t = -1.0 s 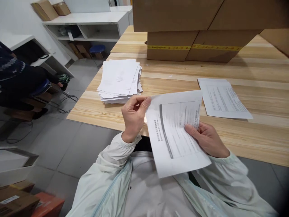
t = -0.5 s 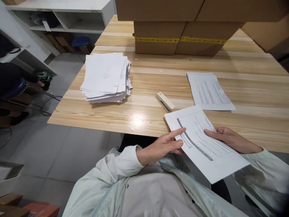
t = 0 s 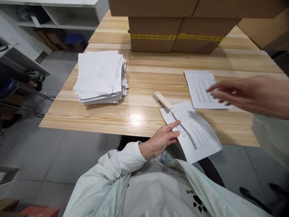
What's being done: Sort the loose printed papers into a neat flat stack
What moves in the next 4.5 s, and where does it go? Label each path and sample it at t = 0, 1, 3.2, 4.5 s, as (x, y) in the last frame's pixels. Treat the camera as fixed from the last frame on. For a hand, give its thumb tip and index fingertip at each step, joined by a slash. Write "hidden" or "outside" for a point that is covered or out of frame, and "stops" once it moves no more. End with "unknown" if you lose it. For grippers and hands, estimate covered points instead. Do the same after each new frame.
printed form with dark header stripe: (191, 131) (168, 126) (205, 87) (201, 90)
cream stapler: (163, 101) (154, 96) (156, 94) hidden
left hand: (182, 133)/(181, 122) (159, 120)/(163, 115) (168, 125)/(173, 114) (112, 97)/(108, 84)

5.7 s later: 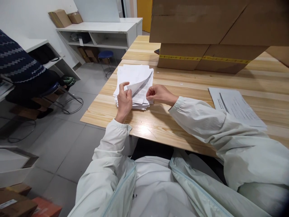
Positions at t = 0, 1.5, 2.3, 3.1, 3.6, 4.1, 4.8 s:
white sheets with printed table page: (134, 80) (134, 82) (176, 108) (189, 126) (187, 125) (194, 124) (200, 116)
left hand: (130, 89)/(129, 83) (133, 91)/(134, 94) (153, 129)/(140, 109) (168, 118)/(160, 105) (171, 120)/(171, 119) (170, 116)/(166, 116) (172, 112)/(167, 110)
right hand: (149, 99)/(147, 99) (142, 101)/(145, 101) (182, 106)/(178, 108) (195, 128)/(196, 121) (220, 122)/(208, 127) unknown

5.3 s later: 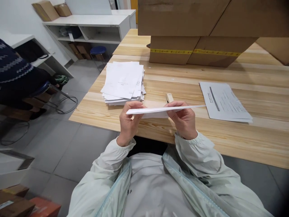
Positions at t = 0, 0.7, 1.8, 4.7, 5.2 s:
white sheets with printed table page: (160, 111) (193, 138) (201, 129) (225, 97) (227, 96)
left hand: (144, 109)/(141, 105) (167, 137)/(163, 117) (176, 132)/(180, 125) (162, 118)/(159, 110) (127, 99)/(126, 94)
right hand: (167, 110)/(168, 106) (192, 127)/(197, 137) (205, 120)/(213, 129) (238, 109)/(242, 109) (218, 102)/(220, 97)

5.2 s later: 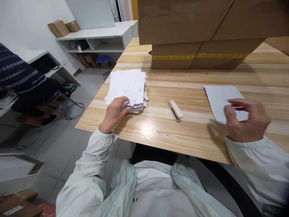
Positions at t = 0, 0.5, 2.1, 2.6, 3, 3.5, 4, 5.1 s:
white sheets with faint print: (126, 86) (124, 86) (175, 132) (191, 136) (184, 120) (169, 114) (168, 116) (193, 129)
left hand: (130, 107)/(129, 102) (131, 105)/(129, 101) (159, 122)/(166, 122) (155, 117)/(162, 113) (164, 122)/(168, 119) (157, 115)/(151, 107) (153, 113)/(150, 108) unknown
right hand: (226, 108)/(228, 103) (141, 105)/(138, 101) (192, 134)/(187, 130) (210, 119)/(212, 133) (189, 126)/(192, 117) (172, 120)/(169, 115) (172, 119)/(170, 114) (205, 136)/(197, 131)

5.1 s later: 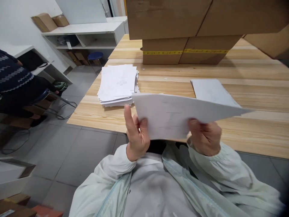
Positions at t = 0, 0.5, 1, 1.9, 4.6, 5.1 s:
white sheets with faint print: (176, 115) (197, 143) (188, 129) (190, 137) (214, 96) (214, 96)
right hand: (187, 120)/(181, 117) (207, 130)/(204, 137) (198, 117)/(196, 125) (149, 94)/(149, 95) (187, 101)/(184, 96) (131, 97)/(132, 88)

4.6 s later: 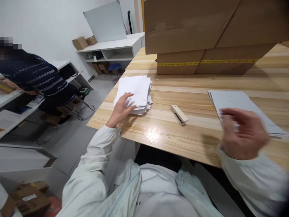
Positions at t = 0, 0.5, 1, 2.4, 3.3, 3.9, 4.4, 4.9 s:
white sheets with faint text: (133, 91) (133, 90) (142, 98) (162, 131) (155, 129) (154, 130) (155, 132) (160, 133)
left hand: (136, 105)/(134, 95) (133, 104)/(133, 94) (136, 111)/(141, 108) (170, 139)/(164, 129) (165, 136)/(157, 127) (163, 135)/(155, 128) (161, 133)/(155, 128) (149, 130)/(134, 114)
right hand: (205, 116)/(201, 110) (144, 106)/(146, 98) (149, 95)/(147, 100) (168, 145)/(175, 124) (154, 150)/(165, 126) (154, 152)/(165, 127) (155, 152)/(165, 126) (174, 136)/(171, 126)

